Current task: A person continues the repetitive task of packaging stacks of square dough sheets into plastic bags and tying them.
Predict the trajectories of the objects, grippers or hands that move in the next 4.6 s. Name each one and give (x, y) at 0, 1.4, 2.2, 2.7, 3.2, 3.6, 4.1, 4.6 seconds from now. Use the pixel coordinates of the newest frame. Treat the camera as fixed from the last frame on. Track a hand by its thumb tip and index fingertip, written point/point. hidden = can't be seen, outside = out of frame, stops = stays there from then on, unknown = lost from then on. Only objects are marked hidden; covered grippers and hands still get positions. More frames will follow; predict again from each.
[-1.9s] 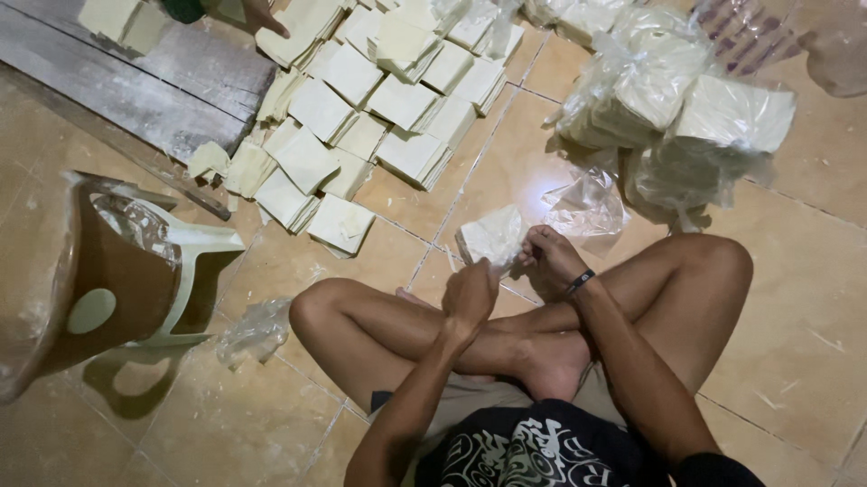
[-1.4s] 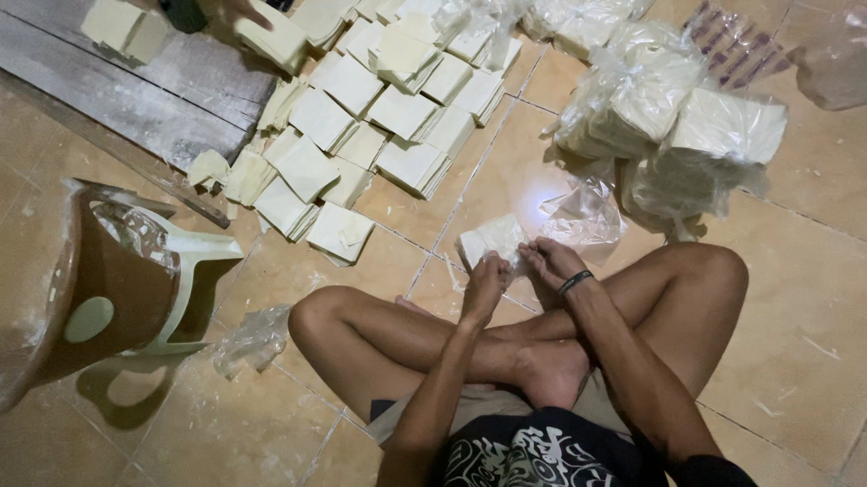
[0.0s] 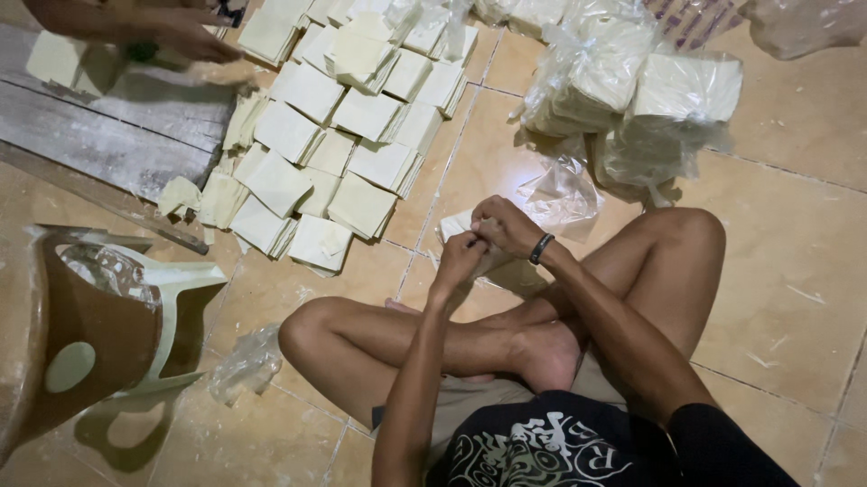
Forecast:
left hand: (490, 255)/(495, 254) (488, 239)/(489, 238) (486, 245)/(491, 244) (482, 243)/(486, 243) (492, 257)/(487, 249) (505, 281)/(488, 257) (487, 278)/(485, 264) (487, 263)/(483, 263)
right hand: (472, 231)/(475, 226) (492, 238)/(494, 238) (492, 255)/(493, 249) (490, 257)/(494, 251) (494, 251)/(489, 254) (491, 256)/(489, 260) (488, 259)/(485, 262) (491, 265)/(488, 258)

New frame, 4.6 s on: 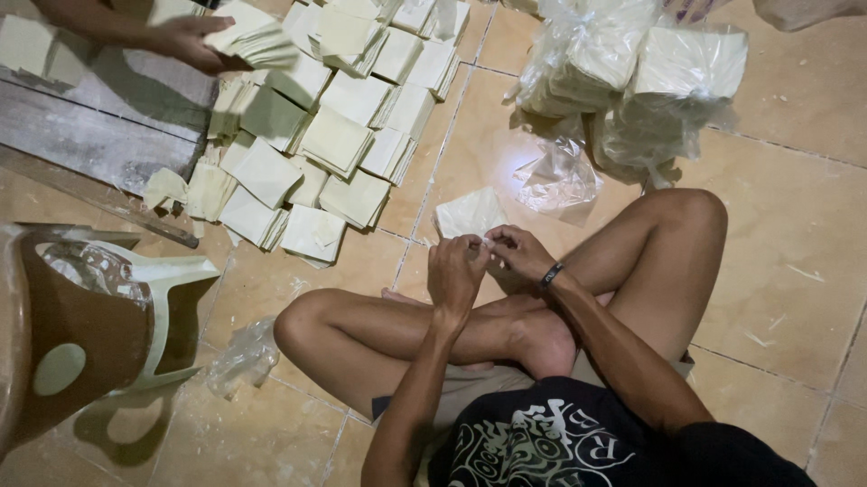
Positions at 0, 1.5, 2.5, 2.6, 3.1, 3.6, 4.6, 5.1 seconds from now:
bagged stack of dough sheets: (470, 216) (486, 207) (557, 142) stops
clear plastic bag: (557, 177) (558, 165) (607, 180) (593, 193) (550, 199) (546, 167) (528, 218) (537, 222)
left hand: (486, 253)/(482, 253) (488, 229)/(460, 228) (556, 156)/(534, 145) (567, 152)/(553, 155) (530, 181)/(533, 183) (522, 189)/(516, 207) (518, 205)/(517, 228) (546, 214)/(533, 206)
right hand: (490, 254)/(486, 247) (548, 192)/(557, 176) (616, 195)/(621, 194) (610, 195)/(607, 193) (559, 185)/(548, 196) (601, 178)/(594, 182) (536, 199)/(535, 199) (536, 203)/(534, 202)

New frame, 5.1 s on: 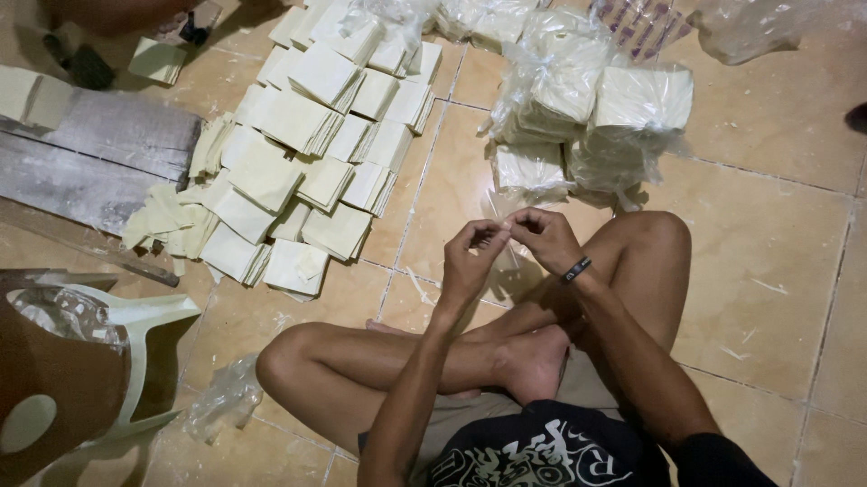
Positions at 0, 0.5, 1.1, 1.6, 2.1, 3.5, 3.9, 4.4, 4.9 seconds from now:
clear plastic bag: (507, 252) (504, 247) (499, 232) (506, 255) (488, 257) (477, 262) (455, 276) (430, 256) (433, 255)
left hand: (515, 243)/(503, 236) (500, 238)/(498, 240) (456, 251)/(449, 251) (474, 267)/(480, 252) (457, 245)/(468, 245) (428, 273)/(433, 260) (415, 252)/(423, 245) (305, 228)/(323, 230) (246, 194)/(283, 207)
right hand: (507, 232)/(506, 230) (509, 231)/(510, 229) (547, 200)/(546, 203) (526, 209)/(535, 204) (504, 254)/(509, 245) (511, 220)/(520, 233) (478, 259)/(487, 231) (452, 258)/(463, 241) (455, 270)/(457, 237)

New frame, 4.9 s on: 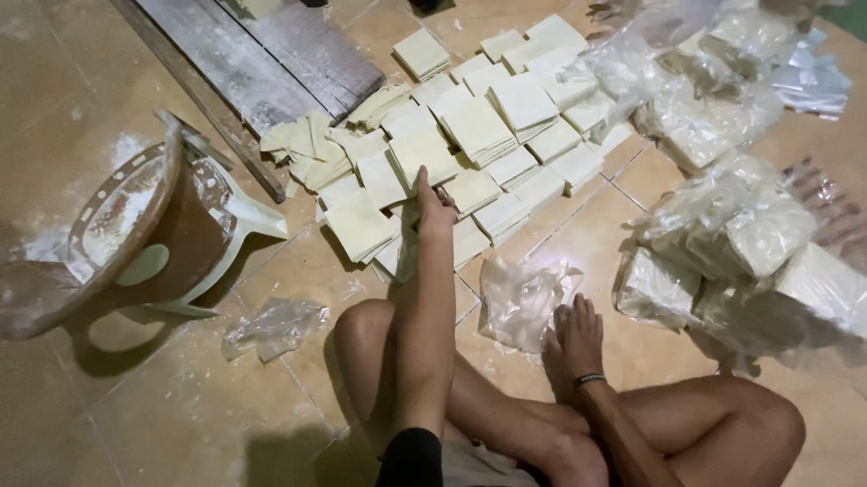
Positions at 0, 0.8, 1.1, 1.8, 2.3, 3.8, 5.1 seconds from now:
clear plastic bag: (524, 303) (524, 303) (524, 303) (524, 303) (524, 303) (569, 298) (529, 326)
stack of square dough sheets: (421, 154) (424, 146) (427, 144) (622, 350) (650, 375) (584, 335) (584, 331)
left hand: (420, 170)/(436, 196) (424, 158)/(417, 179) (428, 161)/(409, 180) (635, 378)/(608, 356) (655, 406)/(621, 388) (583, 358)/(588, 357) (641, 362)/(634, 343)
right hand: (548, 336)/(567, 308) (551, 340)/(567, 316) (563, 352)/(569, 320) (658, 344)/(621, 333) (647, 373)/(640, 357) (591, 345)/(600, 333) (589, 354)/(587, 347)

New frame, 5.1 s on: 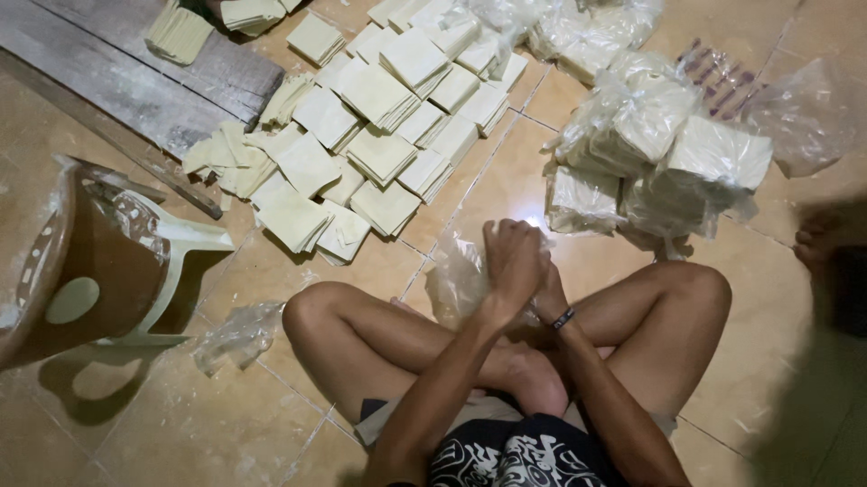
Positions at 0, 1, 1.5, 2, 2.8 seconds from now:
clear plastic bag: (474, 268) (556, 262) (545, 263) (521, 257) (519, 247)
stack of square dough sheets: (522, 257) (535, 253) (524, 247) (515, 244) (509, 237)
left hand: (551, 264)/(542, 248) (546, 287)/(520, 296) (527, 307)/(518, 312) (535, 291)/(515, 291) (533, 271)/(492, 265)
right hand: (523, 275)/(524, 270) (547, 252)/(549, 249) (538, 245)/(540, 246) (520, 272)/(519, 268) (555, 294)/(592, 268)

